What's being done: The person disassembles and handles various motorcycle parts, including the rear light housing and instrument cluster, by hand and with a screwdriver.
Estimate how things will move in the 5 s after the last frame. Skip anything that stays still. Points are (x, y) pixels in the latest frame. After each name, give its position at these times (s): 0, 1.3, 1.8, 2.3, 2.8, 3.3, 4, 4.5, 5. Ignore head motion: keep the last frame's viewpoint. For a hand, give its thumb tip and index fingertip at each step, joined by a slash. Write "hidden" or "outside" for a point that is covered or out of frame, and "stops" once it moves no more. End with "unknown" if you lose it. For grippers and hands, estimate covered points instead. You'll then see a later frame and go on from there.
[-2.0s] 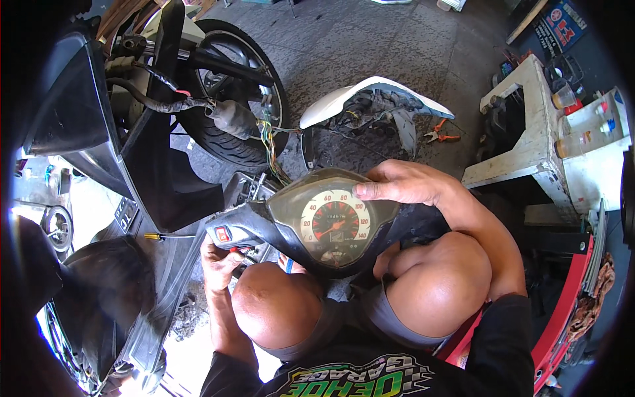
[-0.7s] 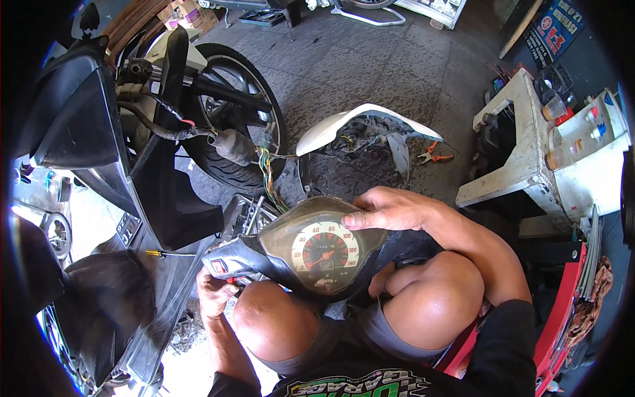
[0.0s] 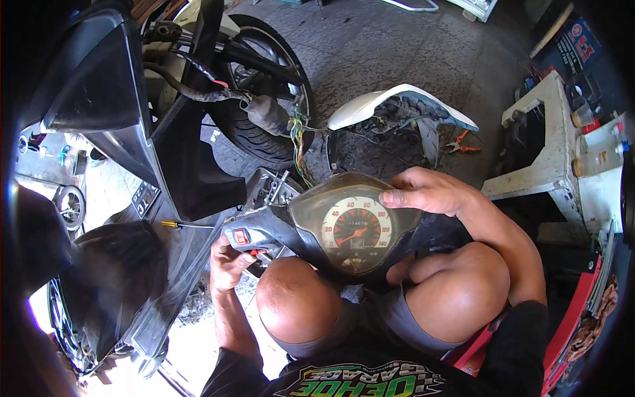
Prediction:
speedometer cluster in black handlebar cover: (351, 226) (354, 220) (347, 225) (352, 227) (345, 221) (346, 247) (369, 236) (372, 224) (367, 229)
left hand: (250, 261)/(245, 230) (250, 261)/(236, 226) (227, 254)/(225, 203) (234, 244)/(227, 194) (221, 232)/(217, 190) (155, 253)/(187, 202) (230, 218)/(235, 183) (236, 202)/(247, 172) (231, 232)/(244, 192)
right hand: (381, 198)/(382, 209) (384, 191)/(385, 201) (392, 199)/(397, 198) (406, 204)/(402, 196) (408, 239)/(396, 192) (427, 322)/(430, 261) (424, 317)/(409, 296) (427, 224)/(434, 213) (424, 247)/(433, 237)

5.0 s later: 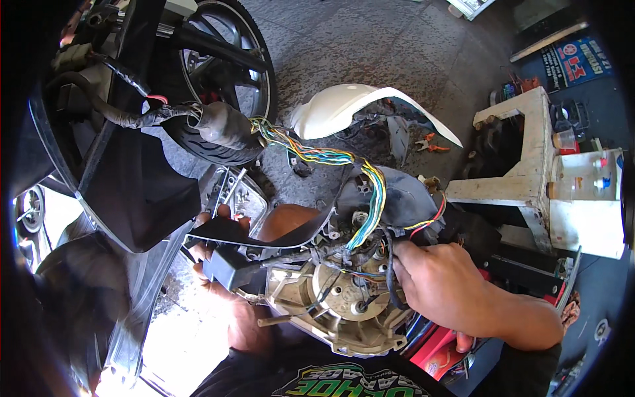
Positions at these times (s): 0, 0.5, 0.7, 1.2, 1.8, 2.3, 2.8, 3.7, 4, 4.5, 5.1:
speedometer cluster in black handlebar cover: (342, 262) (338, 263) (336, 265) (338, 266) (341, 266) (340, 263) (341, 262) (364, 279) (370, 277) (368, 284) (360, 279)
left hand: (192, 267)/(199, 213) (195, 273)/(216, 267) (208, 283)/(214, 265) (208, 278)/(224, 268) (204, 281)/(203, 229) (198, 280)/(218, 269) (202, 279)/(215, 269) (376, 279)/(419, 246) (341, 261)/(371, 244) (338, 267)/(365, 252) (345, 282)/(353, 272)
right hand: (400, 276)/(409, 265) (385, 248)/(389, 247) (395, 253)/(397, 248) (400, 246)/(399, 242) (397, 241)/(395, 234) (383, 257)/(392, 239) (397, 241)/(397, 241) (388, 264)/(397, 247) (401, 275)/(409, 263) (397, 290)/(405, 276) (368, 296)/(387, 298)

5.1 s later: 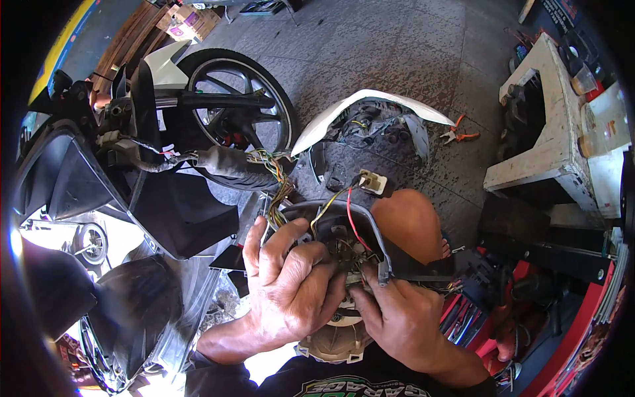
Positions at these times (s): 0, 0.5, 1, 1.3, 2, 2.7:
small clear light bulb: hidden hidden hidden hidden (404, 269) (405, 227)
left hand: (330, 279)/(328, 267) (335, 284)/(325, 276) (343, 267)/(338, 250) (356, 295)/(370, 262) (368, 280)/(373, 256) (375, 282)/(377, 250)
right hand: (356, 293)/(377, 297) (367, 300)/(372, 286) (368, 290)/(380, 276) (370, 286)/(387, 267) (399, 274)/(401, 259) (412, 248)/(392, 206)

